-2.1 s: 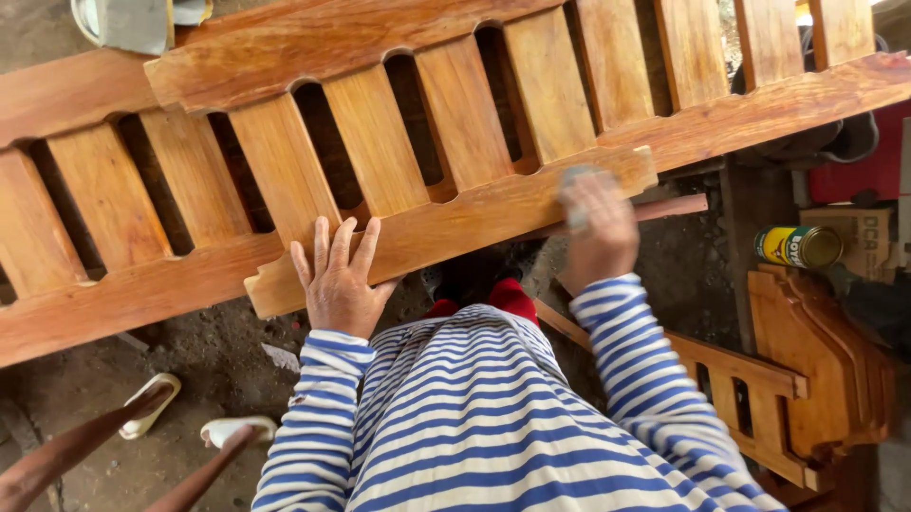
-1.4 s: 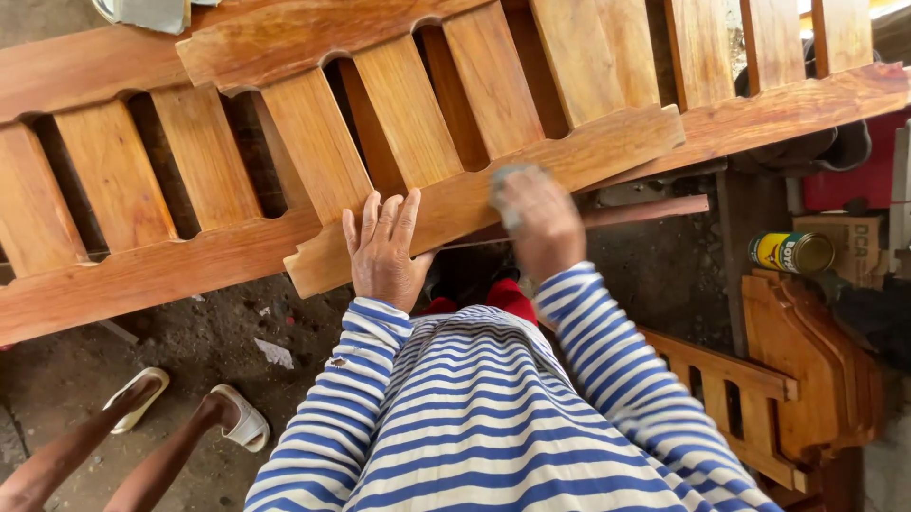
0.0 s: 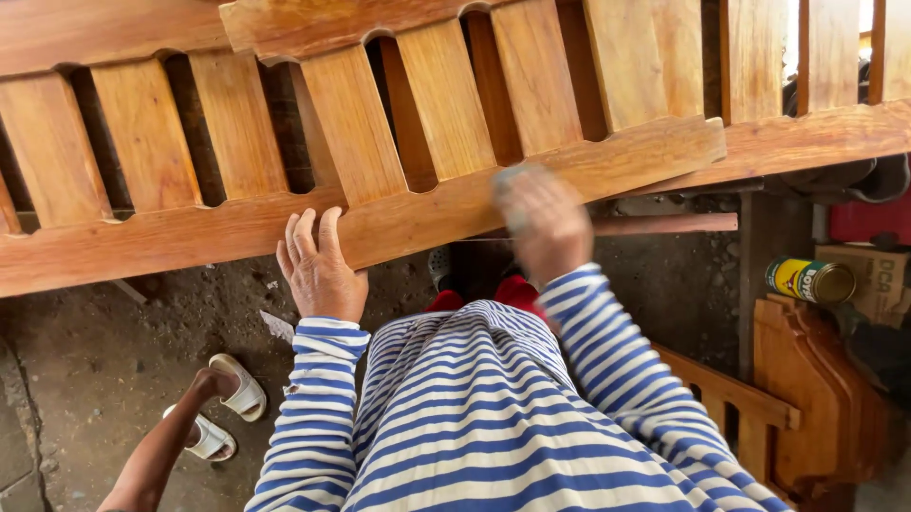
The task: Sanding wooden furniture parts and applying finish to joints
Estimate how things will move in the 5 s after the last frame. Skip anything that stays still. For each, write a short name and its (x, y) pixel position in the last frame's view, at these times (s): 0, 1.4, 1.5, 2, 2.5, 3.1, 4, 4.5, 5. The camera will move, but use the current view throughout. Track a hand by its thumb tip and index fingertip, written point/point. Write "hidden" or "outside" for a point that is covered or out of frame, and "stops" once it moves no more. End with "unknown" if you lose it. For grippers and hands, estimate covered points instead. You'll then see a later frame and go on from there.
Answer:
small slatted wooden panel: (477, 92) (491, 99) (489, 96) (493, 93) (523, 124) (537, 110) (586, 90) (579, 82) (617, 84)
gray sandpaper piece: (512, 195) (389, 224) (353, 253) (620, 148) (660, 125) (606, 195) (542, 245) (371, 179) (471, 240)
left hand: (352, 266)/(336, 209) (334, 258)/(311, 194) (318, 251)/(299, 196) (372, 280)/(344, 220) (448, 331)/(415, 287) (509, 325)/(468, 282) (530, 244)/(534, 221) (373, 164)/(381, 160) (461, 221)/(463, 226)
right hand: (503, 199)/(500, 185) (387, 257)/(381, 246) (346, 294)/(339, 273) (609, 166)/(611, 166) (644, 140)/(650, 142) (600, 208)/(597, 199) (564, 242)/(573, 241) (623, 240)/(669, 226) (692, 223)/(689, 228)

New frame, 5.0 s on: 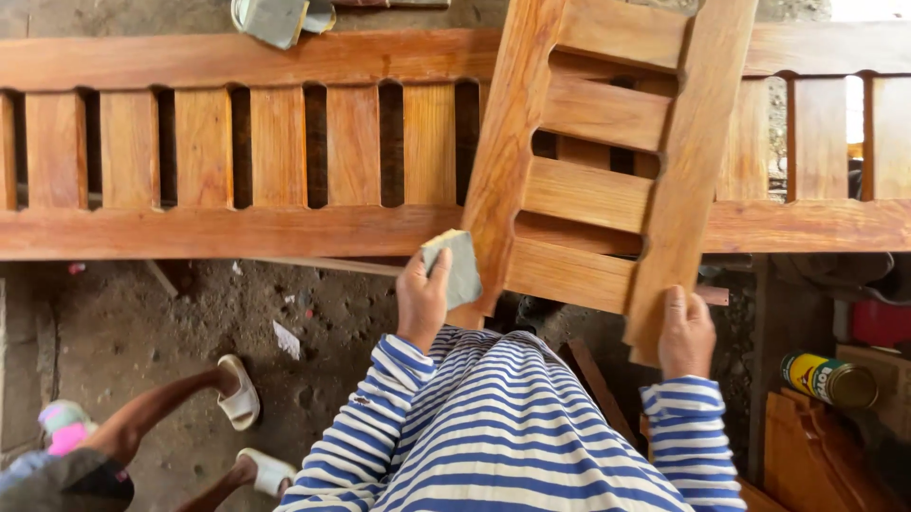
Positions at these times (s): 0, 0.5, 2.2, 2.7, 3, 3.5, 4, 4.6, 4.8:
small slatted wooden panel: (601, 149) (631, 150) stops
gray sandpaper piece: (453, 269) (514, 241) (562, 258) (566, 265) (570, 270) (575, 278) (575, 276) (594, 308) (594, 293)
left hand: (445, 249)/(448, 255) (508, 260)/(510, 231) (565, 278)/(578, 250) (532, 12)/(526, 21) (542, 17)/(540, 12) (588, 292)/(592, 272) (605, 286)/(580, 267) (606, 260)/(584, 271) (591, 240)/(580, 256)
right hand: (675, 287)/(675, 293) (770, 247)/(777, 262) (703, 146)/(727, 113) (702, 143)/(726, 111) (704, 138)/(729, 104) (705, 145)/(729, 109) stops

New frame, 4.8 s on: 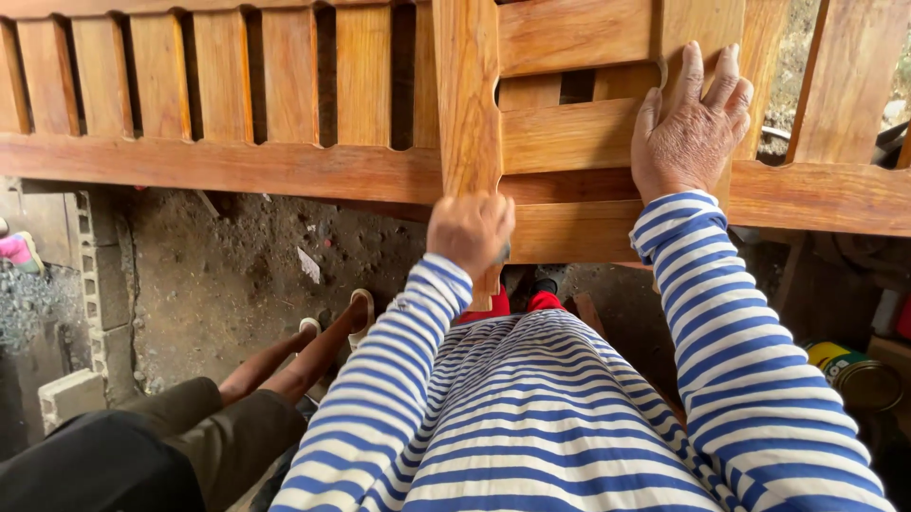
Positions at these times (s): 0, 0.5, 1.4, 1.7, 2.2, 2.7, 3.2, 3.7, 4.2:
small slatted wooden panel: (576, 85) (579, 84) (581, 74) (564, 76) (564, 63) (562, 71) (565, 81) (566, 71) (569, 60)
gray sandpaper piece: (501, 252) (498, 120) (500, 195) (496, 216) (490, 100) outside (482, 68) (479, 148) (487, 190)
left hand: (506, 194)/(491, 210) (500, 63)/(493, 63) (505, 141)/(513, 151) (509, 170)/(516, 164) unknown
right hand: (657, 91)/(691, 45) (661, 85)/(701, 43) (658, 79)/(695, 34) (644, 78)/(671, 31) (649, 74)/(675, 30) (645, 69)/(671, 24) (641, 71)/(661, 26) (649, 59)/(669, 15) (648, 56)/(676, 11)

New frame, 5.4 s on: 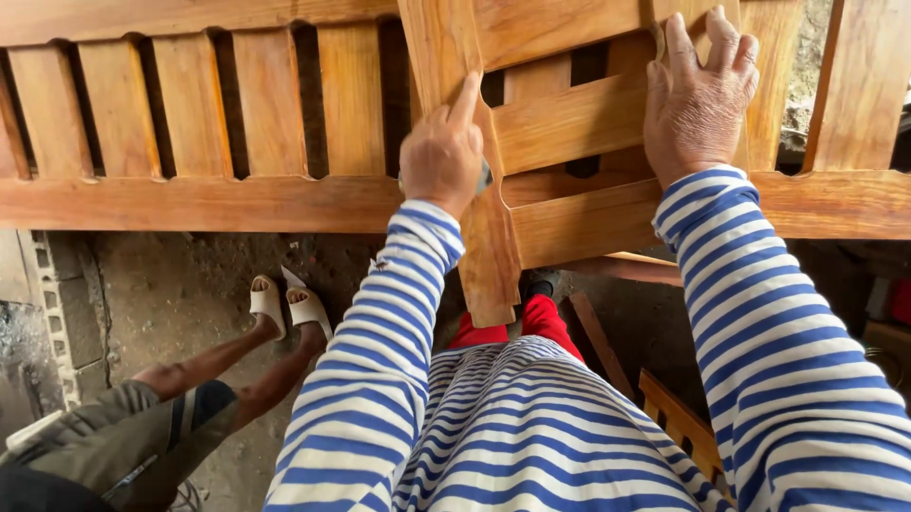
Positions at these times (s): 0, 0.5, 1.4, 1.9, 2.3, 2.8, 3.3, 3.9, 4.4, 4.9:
small slatted wooden panel: (569, 78) (543, 122) (552, 96) (561, 98) (532, 97) (526, 119) (528, 128) (543, 151) (754, 128) (757, 77)
gray sandpaper piece: (481, 175) (501, 280) (482, 211) (462, 264) (449, 299) (435, 335) (463, 319) (459, 335) (500, 327) (468, 335)
left hand: (459, 123)/(469, 76) (496, 232)/(506, 199) (501, 143)/(508, 136) outside (545, 210)/(541, 201) (420, 287)/(428, 275) (473, 275)/(481, 249) (480, 282)/(504, 238) (522, 281)/(541, 271) (467, 249)/(478, 316)
right hand: (657, 66)/(670, 22) (588, 145)/(569, 121) (527, 141)/(546, 155) (533, 139)/(546, 154) (531, 134)/(547, 150) (475, 320)/(470, 260) (516, 313)/(501, 261) (556, 349)/(560, 262) (887, 236)/outside outside/(875, 235)

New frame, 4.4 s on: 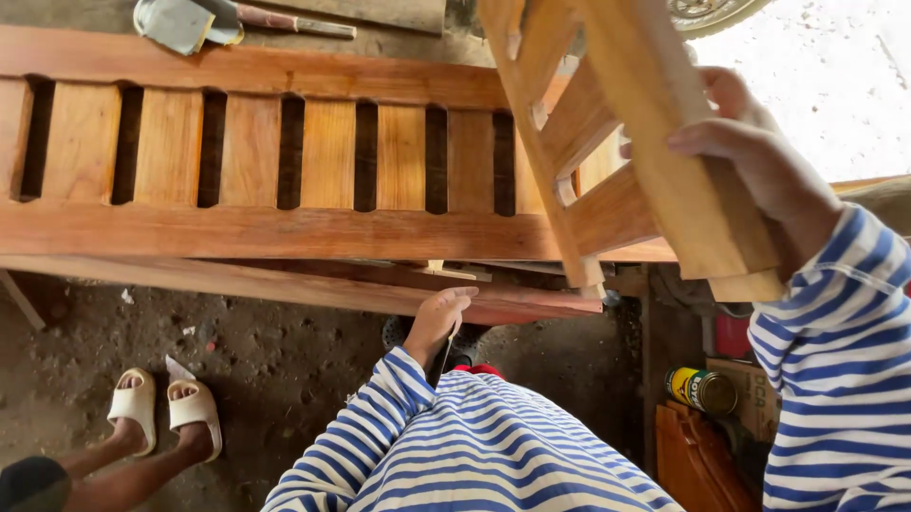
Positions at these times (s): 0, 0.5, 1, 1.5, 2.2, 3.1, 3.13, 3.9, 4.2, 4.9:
small slatted wooden panel: (612, 121) (606, 135) (565, 179) (497, 187) (435, 156) (424, 140) (427, 138) (426, 138) (424, 139) (405, 135)
gray sandpaper piece: (448, 344) (427, 337) (396, 301) (345, 340) (367, 265) (312, 161) (312, 158) (343, 205) (373, 229) (275, 159)
left hand: (467, 299)/(479, 294) (428, 262)/(435, 321) (379, 220)/(404, 257) (301, 270)/(342, 313) (331, 213)/(333, 208) (289, 113)/(287, 92) (282, 107)/(283, 87) (338, 163)/(341, 156) (365, 177)/(374, 168) (230, 108)/(231, 88)
right hand: (669, 149)/(670, 91) (701, 229)/(679, 221) (600, 275)/(603, 269) (530, 292)/(531, 298) (433, 269)/(432, 295) (443, 161)/(457, 116) (443, 160)/(457, 116) (441, 164)/(456, 115) (440, 160)/(456, 117) (401, 41)/(437, 3)

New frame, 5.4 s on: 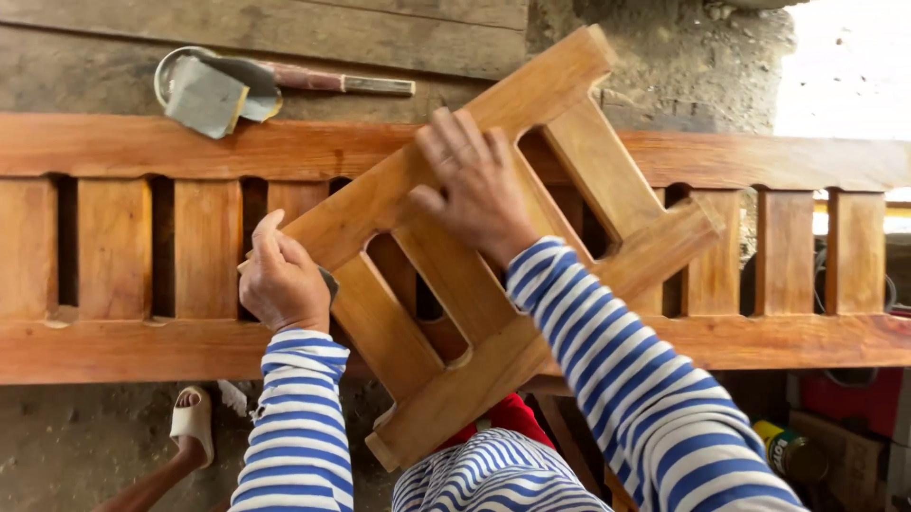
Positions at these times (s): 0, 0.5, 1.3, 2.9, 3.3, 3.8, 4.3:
small slatted wooden panel: (484, 249) (480, 238) (620, 247) (656, 264) (703, 272) (728, 312) hidden
gray sandpaper piece: (325, 284) (340, 318) (454, 328) (637, 346) (630, 346) (564, 349) outside
left hand: (270, 233)/(278, 213) (306, 256)/(285, 253) (498, 258)/(482, 229) (661, 323)/(674, 309) (655, 329)/(665, 315) (592, 327)/(568, 324) outside
right hand: (414, 202)/(424, 133) (513, 267)/(553, 200) (671, 290)/(741, 253) (555, 511)/(551, 498) outside outside outside

